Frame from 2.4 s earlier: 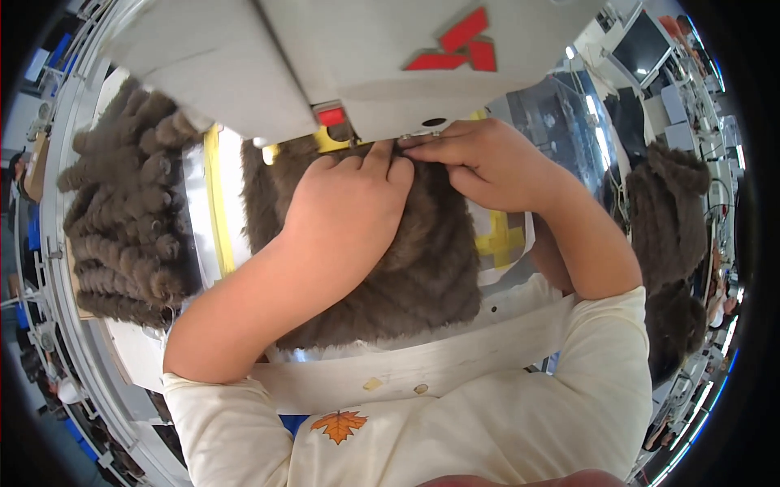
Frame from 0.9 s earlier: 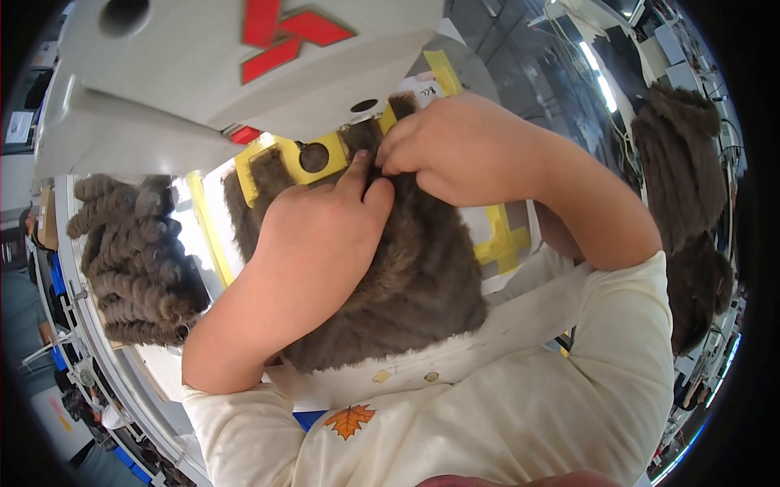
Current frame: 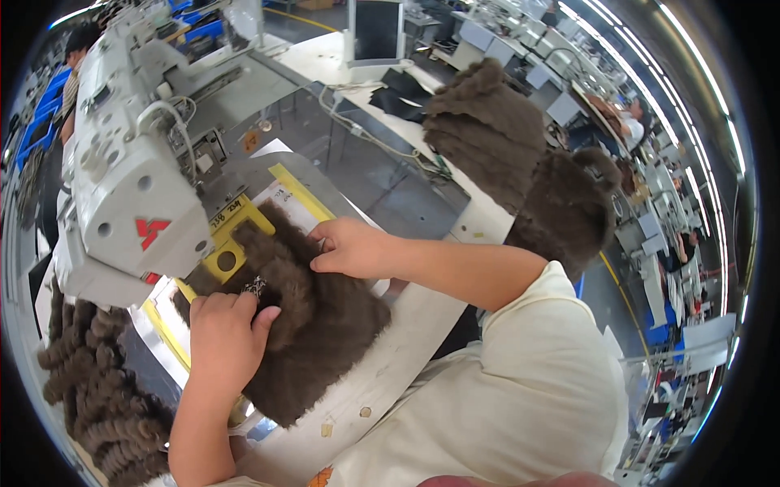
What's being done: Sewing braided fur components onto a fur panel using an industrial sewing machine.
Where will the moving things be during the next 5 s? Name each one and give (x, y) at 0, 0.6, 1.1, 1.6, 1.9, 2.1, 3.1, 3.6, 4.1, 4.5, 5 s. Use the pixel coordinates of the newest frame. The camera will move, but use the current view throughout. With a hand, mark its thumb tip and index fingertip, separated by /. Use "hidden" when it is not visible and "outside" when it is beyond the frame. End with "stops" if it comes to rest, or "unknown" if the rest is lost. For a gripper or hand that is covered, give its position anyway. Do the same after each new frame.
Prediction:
brown fur panel with braided loop: (299, 317) (336, 296) (487, 80) (482, 118) (488, 117) (483, 118) (486, 130) (480, 119) (473, 130) (483, 135) (462, 141)
left hand: (268, 318)/(250, 314) (330, 350)/(319, 322) (299, 323)/(288, 297) (298, 320)/(286, 298) stops
right hand: (316, 268)/(313, 246) (378, 249)/(368, 236) (506, 27)/(503, 18) (493, 102)/(490, 89) (503, 118)/(500, 106) (495, 113)/(497, 77) (509, 177)/(521, 179) (508, 153)/(518, 152) (446, 116)/(448, 102) (501, 101)/(481, 96) (433, 88)/(411, 75)

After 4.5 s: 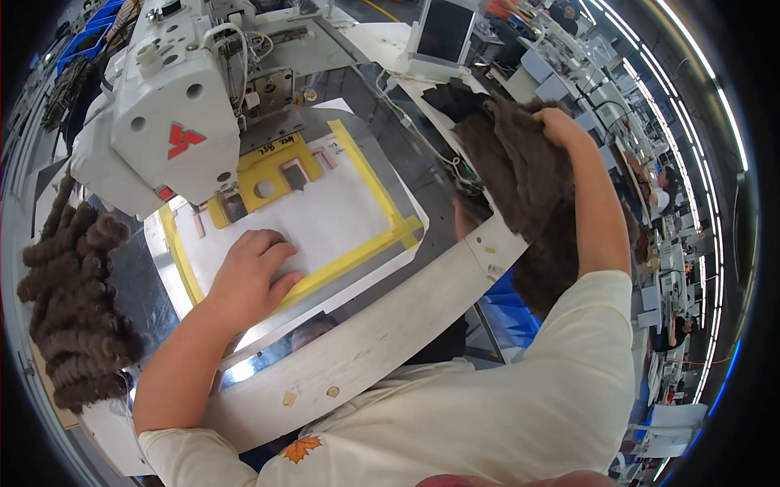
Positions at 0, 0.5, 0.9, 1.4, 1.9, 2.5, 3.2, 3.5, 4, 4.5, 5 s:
brown fur panel with braided loop: (522, 158) (502, 154) hidden hidden hidden hidden hidden hidden hidden hidden hidden
brown fur panel with black straps: hidden outside outside (213, 486) outside outside outside outside outside outside hidden
left hand: (295, 279)/(292, 253) (312, 275)/(301, 258) (124, 454)/(122, 455) outside outside outside unknown
right hand: (547, 131)/(529, 121) (487, 98)/(470, 80) (346, 216)/(337, 215) (343, 214)/(336, 212) (344, 214)/(336, 211) (341, 225)/(333, 222) (341, 254)/(332, 251) (338, 243)/(332, 239) (342, 247)/(337, 243) stops

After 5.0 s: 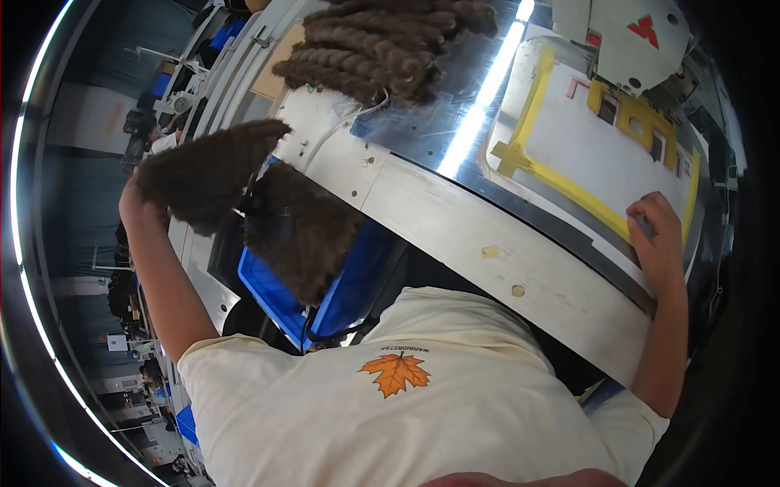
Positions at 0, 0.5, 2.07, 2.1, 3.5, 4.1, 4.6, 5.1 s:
brown fur panel with black straps: (210, 170) (247, 140) (217, 165) (210, 172) (520, 162) (710, 172) (719, 120) (576, 255)
left hand: (137, 167)/(152, 156) (171, 150)/(175, 142) (279, 205)/(274, 197) (277, 204)/(273, 197) (474, 99)/(513, 5) unknown
right hand: (636, 223)/(637, 216) (590, 213)/(589, 194) (257, 102)/(256, 101) (250, 106)/(249, 104) (519, 103)/(522, 82) (650, 240)/(654, 182) (720, 161)/(719, 160) (661, 245)/(669, 222)

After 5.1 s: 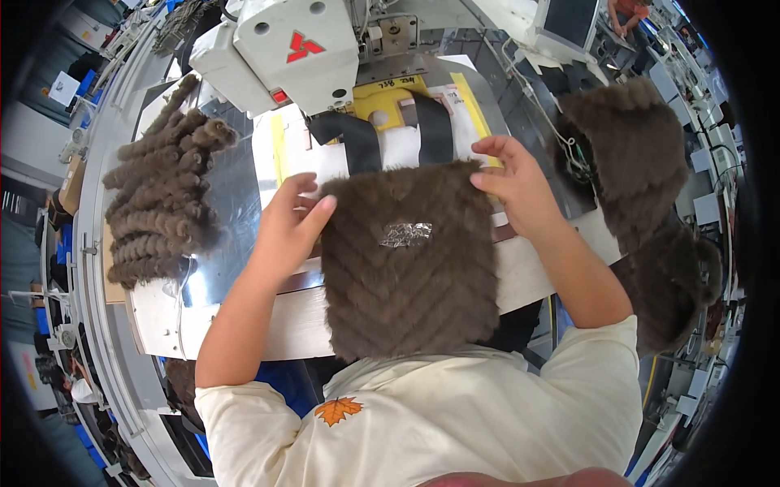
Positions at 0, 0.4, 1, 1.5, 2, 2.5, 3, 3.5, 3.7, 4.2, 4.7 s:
brown fur panel with black straps: (409, 262) (408, 284) (407, 279) (409, 270) (405, 241) (413, 244) (410, 224) (407, 243) (405, 242) (406, 242) (396, 217)
left hand: (334, 204)/(318, 183) (357, 228)/(344, 207) (348, 187)/(358, 157) (307, 150)/(300, 133) (290, 135)/(278, 131) (329, 212)/(314, 181) (317, 187)/(318, 162) (321, 207)/(322, 173) (321, 209)/(321, 175) (323, 202)/(320, 176) (312, 172)/(310, 151)
right hand: (475, 184)/(469, 160) (467, 238)/(462, 225) (436, 169)/(428, 145) (459, 120)/(475, 129) (455, 105)/(465, 100) (468, 191)/(470, 168) (452, 156)/(452, 141) (412, 200)/(414, 146) (433, 194)/(435, 143) (465, 188)/(463, 172) (448, 150)/(444, 134)

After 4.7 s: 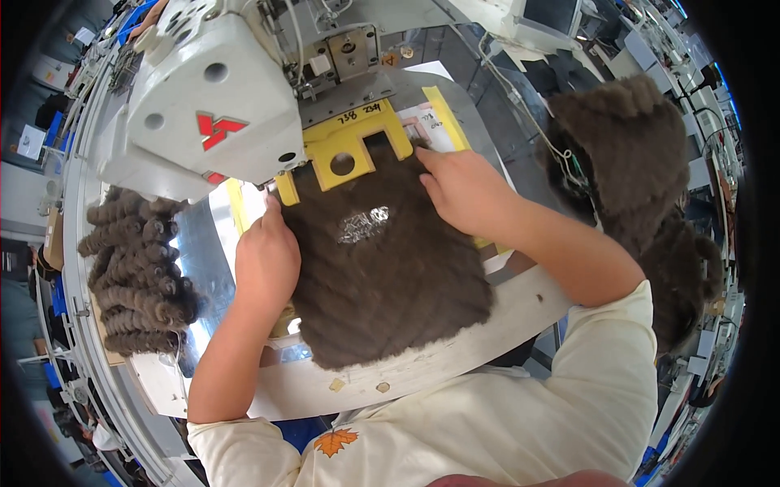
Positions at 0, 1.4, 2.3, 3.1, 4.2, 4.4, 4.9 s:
brown fur panel with black straps: (378, 256) (397, 255) (400, 256) (386, 263) (386, 240) (376, 251) (381, 246)
braided brown fur strip: hidden hidden hidden hidden (141, 308) (144, 321) (109, 329)
left hand: (277, 226)/(272, 201) (289, 230)/(280, 196) (286, 230)/(278, 195) (279, 230)/(276, 210) (148, 303)/(149, 281) (148, 329)/(149, 304) (134, 309)/(112, 284)
right hand: (426, 180)/(420, 160) (443, 163)/(426, 135) (445, 161)/(421, 128) (427, 168)/(421, 139) (434, 149)/(420, 127) (420, 178)/(400, 156) (618, 450)/(631, 456)

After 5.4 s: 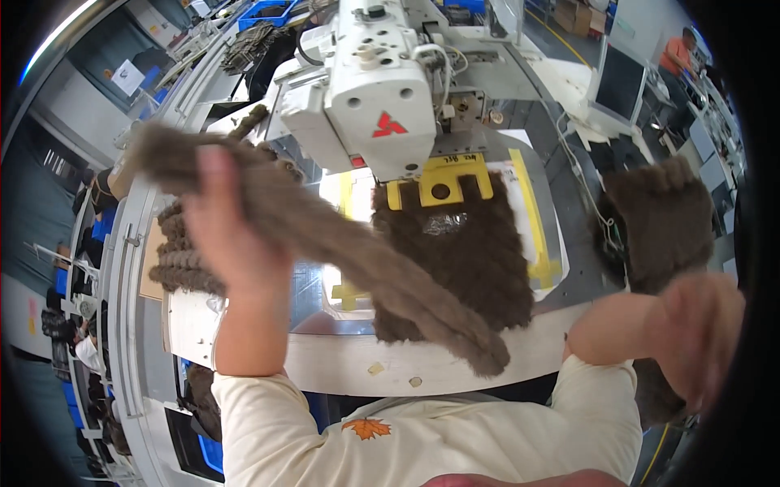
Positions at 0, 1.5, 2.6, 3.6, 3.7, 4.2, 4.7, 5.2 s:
brown fur panel with black straps: (453, 256) (453, 256) (450, 275) (451, 278) (451, 276) stops
braided brown fur strip: (323, 237) (422, 262) (451, 251) (459, 244) (457, 243) (445, 246) (434, 248) (434, 249)
left hand: (202, 161)/(225, 149) (409, 273)/(416, 251) (400, 247)/(407, 215) (397, 225)/(404, 213) stops

